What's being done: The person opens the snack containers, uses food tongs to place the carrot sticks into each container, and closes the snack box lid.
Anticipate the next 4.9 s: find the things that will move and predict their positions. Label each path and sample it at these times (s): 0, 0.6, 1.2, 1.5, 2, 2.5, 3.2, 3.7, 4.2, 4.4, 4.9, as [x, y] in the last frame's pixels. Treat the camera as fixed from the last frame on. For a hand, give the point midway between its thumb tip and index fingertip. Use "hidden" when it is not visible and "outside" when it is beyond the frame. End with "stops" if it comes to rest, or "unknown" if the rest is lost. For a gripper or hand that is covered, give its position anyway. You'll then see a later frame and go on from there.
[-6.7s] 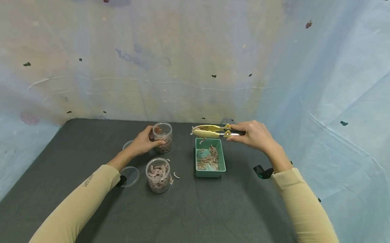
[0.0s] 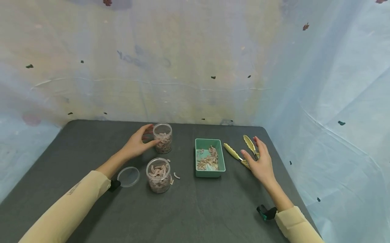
clear round plastic lid: [129, 177] [129, 177] [129, 177] [128, 176] [128, 177] [128, 176] [140, 161] [157, 168] stops
left hand: [152, 132] [138, 141] [130, 172] [129, 179] [130, 181] [130, 180] [140, 163] [156, 170] [158, 170] [159, 171] [158, 167]
right hand: [247, 144] [200, 149] [162, 170] [160, 172] stops

